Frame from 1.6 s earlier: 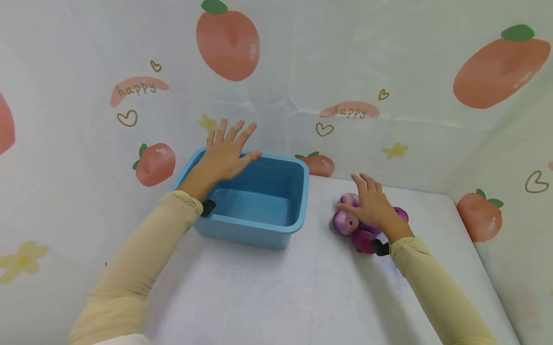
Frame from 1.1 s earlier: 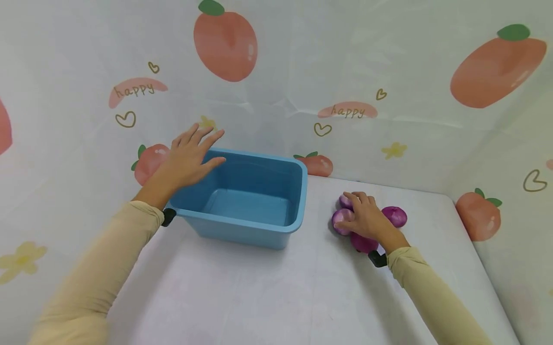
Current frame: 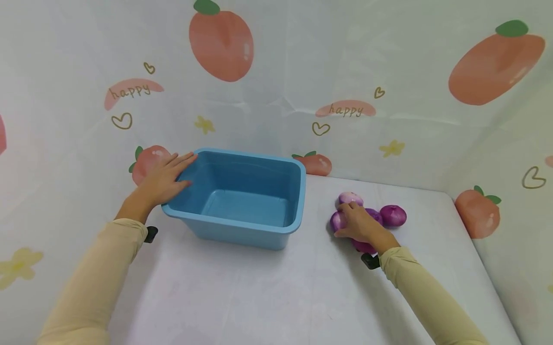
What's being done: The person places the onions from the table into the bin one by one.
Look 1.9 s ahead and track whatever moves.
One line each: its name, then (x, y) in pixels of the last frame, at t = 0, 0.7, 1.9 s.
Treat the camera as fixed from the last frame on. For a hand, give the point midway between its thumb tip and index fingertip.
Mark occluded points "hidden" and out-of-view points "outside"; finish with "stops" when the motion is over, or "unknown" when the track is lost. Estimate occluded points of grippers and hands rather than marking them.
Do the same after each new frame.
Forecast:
dark purple onion: (340, 222) (340, 210) (272, 155)
right hand: (336, 223) (335, 209) (272, 155)

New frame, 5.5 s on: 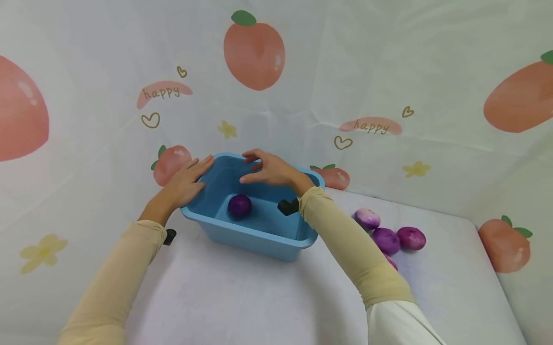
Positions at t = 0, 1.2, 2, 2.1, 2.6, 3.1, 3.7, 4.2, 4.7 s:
purple onion with a pale patch: (367, 218) (367, 218) (367, 218) (367, 219) (366, 218) (368, 213) (355, 193) (340, 180) (303, 168)
right hand: (239, 167) (354, 174) (362, 210) (361, 213) (361, 215) (365, 210) (355, 189) (338, 176) (302, 164)

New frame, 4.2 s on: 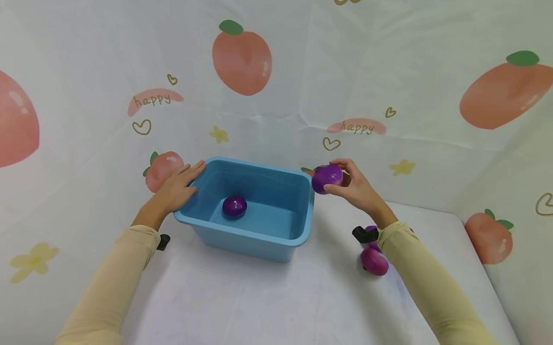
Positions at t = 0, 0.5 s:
purple onion with a pale patch: (327, 179) (292, 168)
right hand: (327, 175) (291, 164)

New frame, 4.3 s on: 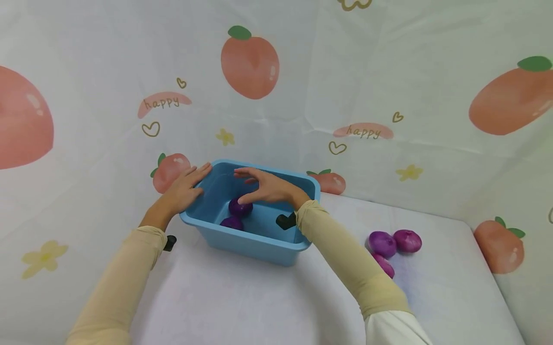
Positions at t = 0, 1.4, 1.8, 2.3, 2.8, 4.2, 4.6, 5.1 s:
violet onion: (382, 244) (382, 244) (382, 244) (382, 244) (376, 242) (369, 210) (360, 191) (332, 172)
right hand: (234, 185) (372, 201) (382, 222) (378, 232) (373, 238) (370, 205) (357, 185) (329, 165)

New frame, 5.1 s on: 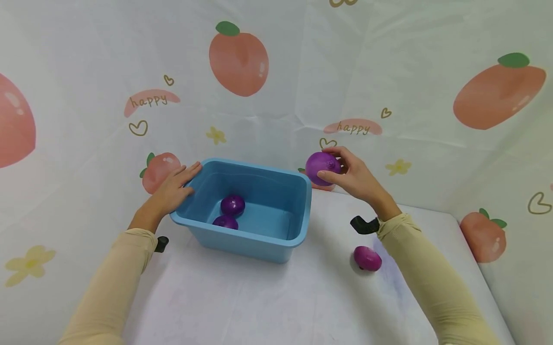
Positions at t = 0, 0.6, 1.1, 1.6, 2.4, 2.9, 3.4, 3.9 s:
violet onion: (322, 169) (284, 162) (258, 168) (239, 177) (247, 199) (251, 202) (261, 220) (261, 220)
right hand: (320, 162) (280, 155) (253, 161) (233, 170) (238, 195) (243, 198) (244, 198) (238, 186)

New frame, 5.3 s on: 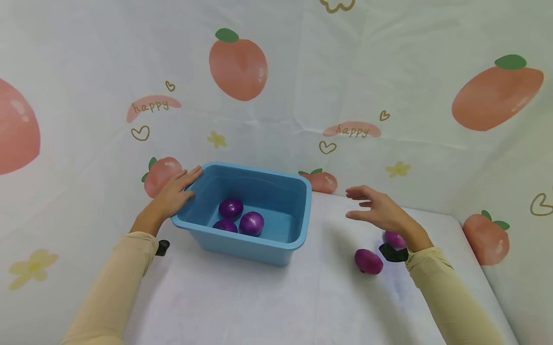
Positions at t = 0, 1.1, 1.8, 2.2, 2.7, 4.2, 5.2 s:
magenta onion: (368, 262) (368, 260) (366, 254) (359, 237) (348, 216) (247, 181) (235, 198)
right hand: (345, 204) (361, 260) (360, 257) (353, 238) (345, 217) (242, 179) (230, 196)

